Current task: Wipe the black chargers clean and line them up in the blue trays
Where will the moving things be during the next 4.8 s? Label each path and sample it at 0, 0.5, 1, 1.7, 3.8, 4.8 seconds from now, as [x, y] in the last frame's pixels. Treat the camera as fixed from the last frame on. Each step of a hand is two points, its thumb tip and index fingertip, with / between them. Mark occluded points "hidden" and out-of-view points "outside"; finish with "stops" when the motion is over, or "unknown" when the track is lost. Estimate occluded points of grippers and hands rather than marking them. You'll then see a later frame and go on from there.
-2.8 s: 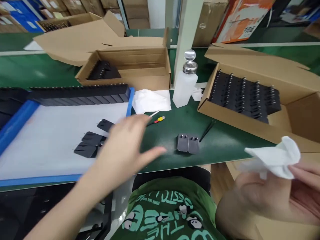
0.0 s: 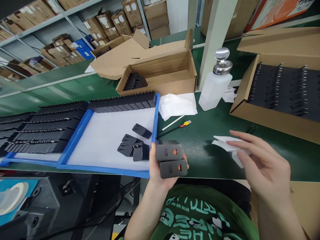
bunch of black chargers: [171, 161] [211, 172] [201, 167] [191, 162] [209, 172] hidden
left hand: [154, 142]/[179, 149] [186, 151]/[209, 150] [141, 165]/[134, 143] [182, 178]/[176, 148] unknown
right hand: [236, 148]/[227, 146] [200, 173]/[198, 148] unknown

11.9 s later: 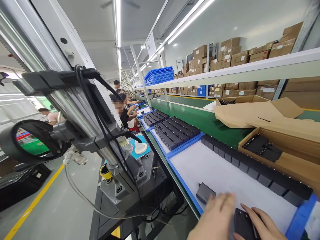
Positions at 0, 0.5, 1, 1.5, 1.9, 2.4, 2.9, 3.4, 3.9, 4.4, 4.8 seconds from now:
bunch of black chargers: hidden hidden [254, 237] [241, 218] [241, 219] [244, 223] [245, 223] [245, 236] [256, 239] outside outside
left hand: outside/[232, 193] [218, 212]/[212, 188] [229, 215]/[225, 204] [221, 195]/[223, 198] [231, 221]/[238, 216] [234, 232]/[230, 194] outside/[240, 204] [233, 239]/[241, 227] outside/[265, 232] outside/[262, 233] outside/[259, 236]

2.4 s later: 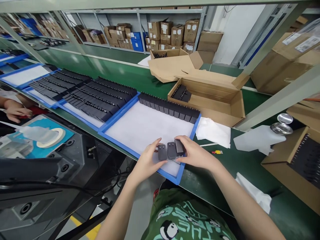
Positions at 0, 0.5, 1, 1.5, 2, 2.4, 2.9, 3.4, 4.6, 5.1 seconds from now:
white cleaning wipe: [254, 193] [254, 193] [254, 193] [254, 193] [244, 187] [178, 151] [185, 155] [200, 161] [232, 179] [232, 179]
bunch of black chargers: [170, 151] [171, 150] [171, 157] [176, 155] [176, 156] [173, 159] [173, 156] [176, 154] [165, 151] [166, 149]
left hand: [165, 160]/[161, 138] [170, 160]/[168, 141] [165, 164]/[168, 155] [175, 161]/[179, 149] [175, 163]/[178, 151] [175, 163]/[177, 153] [176, 163]/[177, 153] [175, 163]/[179, 150] [161, 159]/[160, 135] [163, 162]/[152, 134]
right hand: [179, 159]/[175, 141] [178, 157]/[175, 137] [180, 165]/[179, 154] [179, 162]/[179, 148] [244, 185]/[245, 186] [180, 153]/[175, 149] [191, 157]/[185, 154] [207, 152]/[206, 152] [162, 158]/[172, 141] [164, 155]/[170, 143]

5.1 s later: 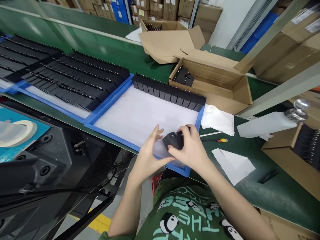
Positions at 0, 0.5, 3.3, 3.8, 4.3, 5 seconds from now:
bunch of black chargers: [174, 141] [256, 169] outside outside hidden hidden
bunch of black chargers: hidden hidden hidden [198, 102] [198, 102] [186, 98]
left hand: [172, 155]/[158, 124] [233, 183]/[235, 140] unknown
right hand: [173, 147]/[178, 133] [256, 150]/[210, 140] outside outside [301, 146]/[316, 124] [185, 100]/[189, 95]

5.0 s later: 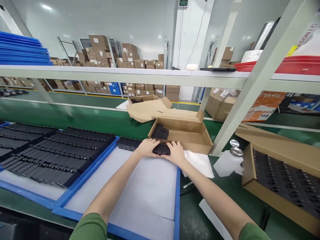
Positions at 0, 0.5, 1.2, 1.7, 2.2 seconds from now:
bunch of black chargers: [154, 148] [170, 163] [196, 191] outside outside
bunch of black chargers: [165, 149] [184, 166] [235, 205] [209, 209] [213, 205]
left hand: [161, 152]/[159, 144] [177, 175]/[169, 158] [205, 208]/[197, 186] outside/[149, 220] outside
right hand: [164, 152]/[167, 146] [178, 180]/[184, 159] [226, 194]/[221, 190] [202, 191]/[202, 196] [215, 185]/[210, 195]

